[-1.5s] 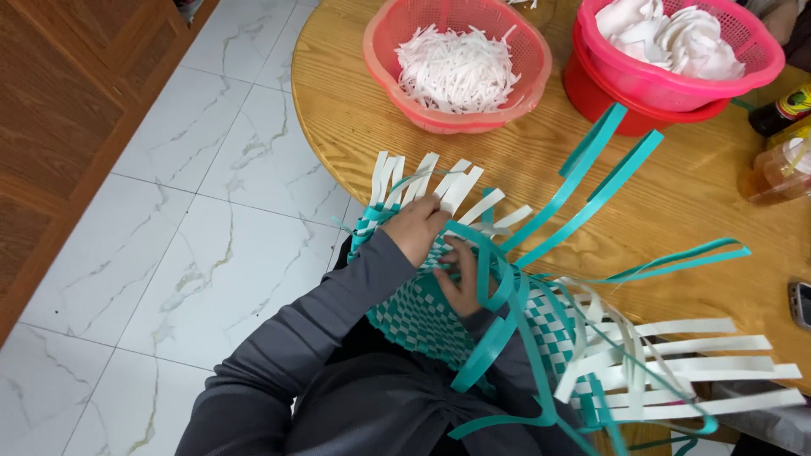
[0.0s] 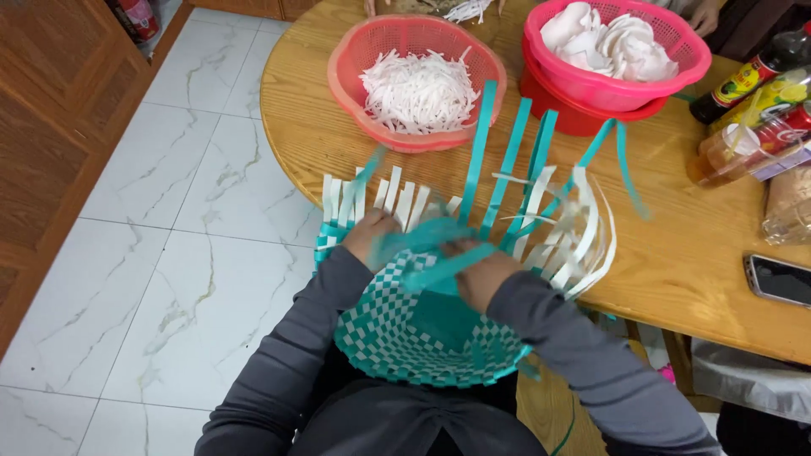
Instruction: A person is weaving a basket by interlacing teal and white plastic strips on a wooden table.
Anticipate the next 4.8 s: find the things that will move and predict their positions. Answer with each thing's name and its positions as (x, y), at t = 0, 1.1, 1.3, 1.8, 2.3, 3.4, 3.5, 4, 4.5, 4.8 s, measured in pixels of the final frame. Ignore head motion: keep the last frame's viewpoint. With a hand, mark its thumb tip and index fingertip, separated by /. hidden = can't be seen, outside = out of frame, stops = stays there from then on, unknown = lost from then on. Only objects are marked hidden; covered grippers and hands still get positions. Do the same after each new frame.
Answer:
teal and white woven basket: (437, 298) (444, 298) (441, 298) (467, 303) (454, 299) stops
left hand: (410, 238)/(397, 237) (399, 237)/(406, 217) (404, 238)/(415, 218) (435, 230)/(440, 225) (430, 235)/(429, 235) (435, 225)/(434, 224) (431, 227)/(433, 227) (450, 241)/(441, 219) (451, 239)/(434, 236) (449, 240)/(430, 239)
right hand: (455, 281)/(460, 274) (431, 343)/(418, 347) (435, 289)/(417, 277) (468, 300)/(456, 272) (457, 233)/(444, 211) (452, 284)/(459, 289) (457, 286)/(470, 296) (486, 258)/(463, 237) (474, 247)/(464, 232) (455, 248)/(450, 238)

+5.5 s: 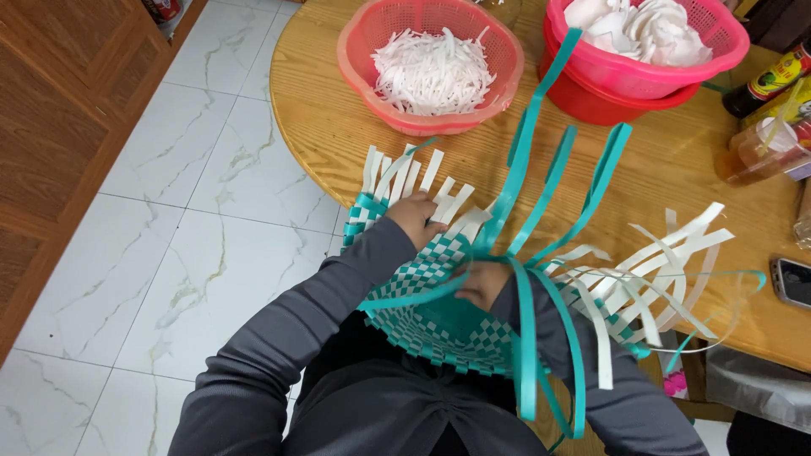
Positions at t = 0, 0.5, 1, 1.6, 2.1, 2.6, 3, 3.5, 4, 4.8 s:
left hand: (447, 224)/(428, 224) (435, 226)/(436, 219) (430, 228)/(441, 211) (384, 232)/(373, 221) (369, 225)/(351, 237) (355, 229)/(343, 232) (349, 229)/(348, 233) (368, 277)/(353, 267) (348, 239)/(343, 248) (349, 236)/(347, 240)
right hand: (451, 291)/(460, 292) (459, 265)/(467, 227) (461, 263)/(467, 228) (466, 265)/(465, 234) (463, 263)/(460, 232) (456, 266)/(456, 227) stops

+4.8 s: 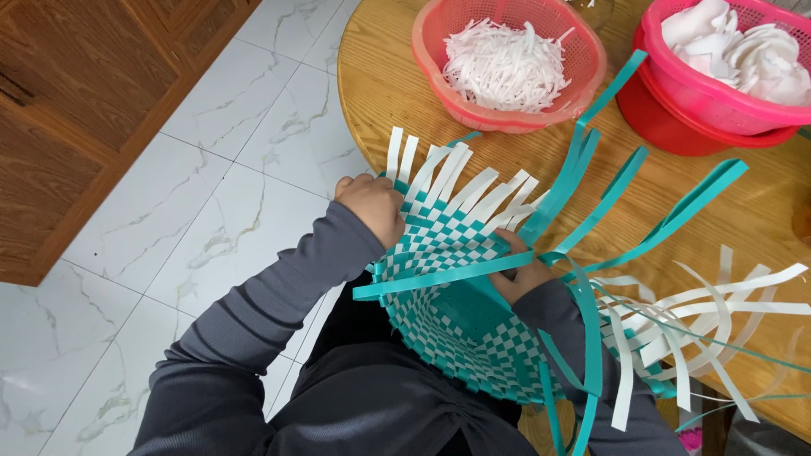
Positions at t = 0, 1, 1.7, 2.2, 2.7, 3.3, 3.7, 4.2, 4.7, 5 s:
left hand: (393, 214)/(390, 219) (399, 205)/(390, 206) (400, 195)/(388, 199) (410, 201)/(396, 198) (395, 193)/(370, 129) (392, 204)/(392, 197) (391, 209)/(381, 207) (390, 202)/(380, 205) (387, 200)/(388, 171) (391, 204)/(383, 189)

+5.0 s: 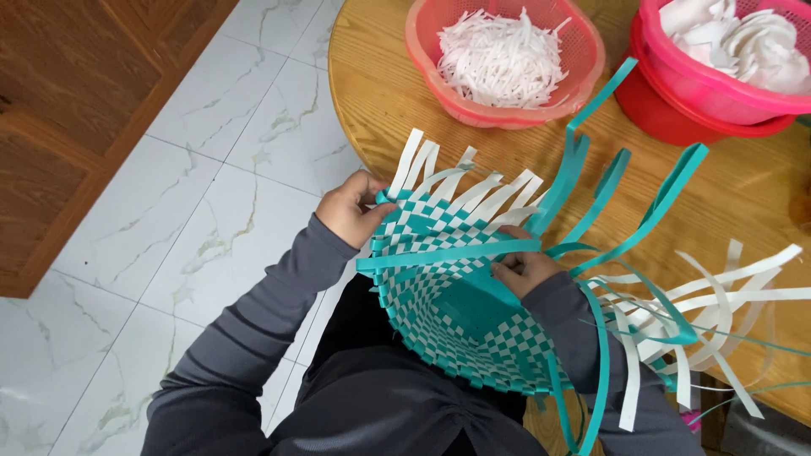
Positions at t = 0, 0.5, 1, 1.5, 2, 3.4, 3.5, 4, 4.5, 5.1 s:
teal and white woven basket: (478, 291) (485, 292) (488, 293) (485, 291) (488, 287) stops
left hand: (391, 206)/(382, 192) (425, 208)/(406, 190) (508, 225)/(514, 230) (496, 234)/(496, 227) (496, 247)/(493, 234) (502, 226)/(489, 221) (502, 231)/(493, 221) (497, 233)/(490, 223) (494, 229)/(485, 219) (509, 237)/(491, 223)
right hand: (497, 263)/(501, 229) (504, 260)/(507, 227) (500, 265)/(501, 223) (521, 261)/(500, 268) (520, 249)/(521, 214) (511, 259)/(502, 247) (514, 261)/(507, 251) (530, 308)/(545, 294) (561, 316)/(558, 262) (524, 227)/(520, 216)

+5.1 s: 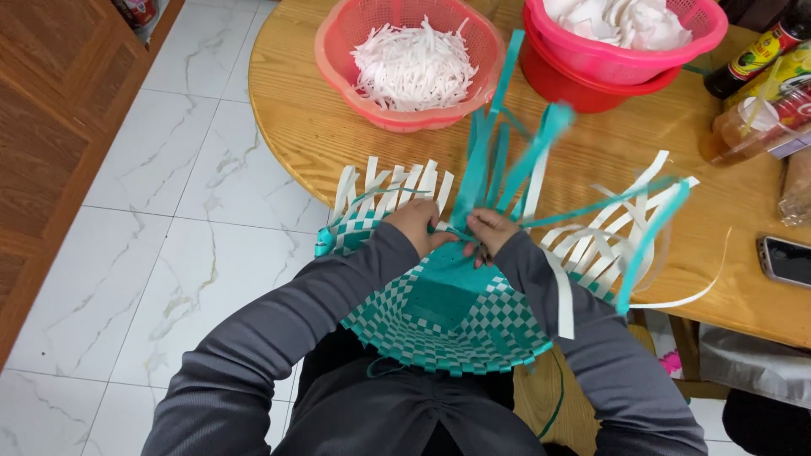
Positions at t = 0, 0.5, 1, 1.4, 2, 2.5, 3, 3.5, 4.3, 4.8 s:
left hand: (453, 234)/(434, 225) (454, 229)/(434, 226) (447, 233)/(438, 222) (442, 261)/(426, 253) (483, 249)/(481, 239) (470, 252)/(471, 254) (469, 240)/(471, 235) (468, 239)/(476, 232) (466, 224)/(461, 230) (477, 231)/(463, 242)
right hand: (469, 221)/(465, 211) (470, 257)/(470, 263) (480, 264)/(469, 245) (471, 274)/(473, 266) (475, 278)/(471, 261) (485, 234)/(487, 217) (483, 253)/(482, 247) (483, 272)/(487, 248) (544, 333)/(542, 313) (598, 323)/(574, 286)

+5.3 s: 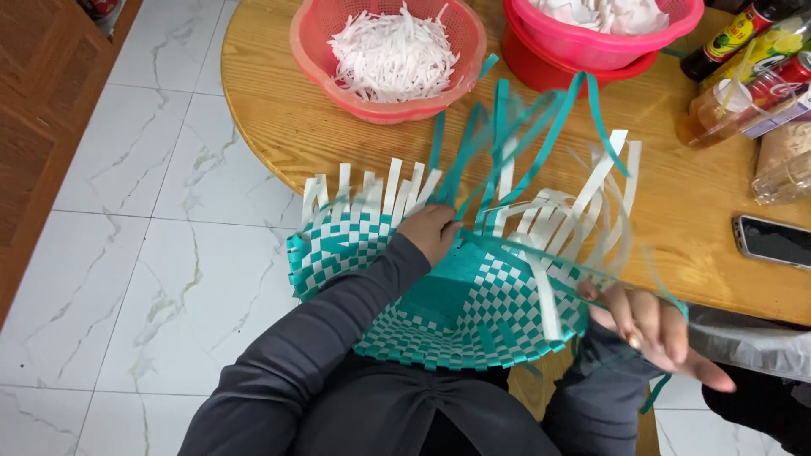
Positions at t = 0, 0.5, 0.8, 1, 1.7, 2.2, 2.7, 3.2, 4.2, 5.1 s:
left hand: (459, 224)/(454, 224) (459, 221)/(451, 224) (459, 222)/(451, 219) (460, 221)/(451, 215) (459, 227)/(451, 222) (464, 236)/(463, 229) (473, 235)/(461, 228) (476, 241)/(481, 233) (474, 234)/(481, 227) (471, 219)/(463, 216)
right hand: (734, 386)/(675, 364) (709, 363)/(692, 326) outside/(802, 373) (656, 450)/(605, 432) (494, 239)/(489, 230) (476, 234)/(482, 229) (485, 245)/(496, 214) (490, 225)/(490, 212) (503, 223)/(492, 223) (547, 324)/(540, 347)

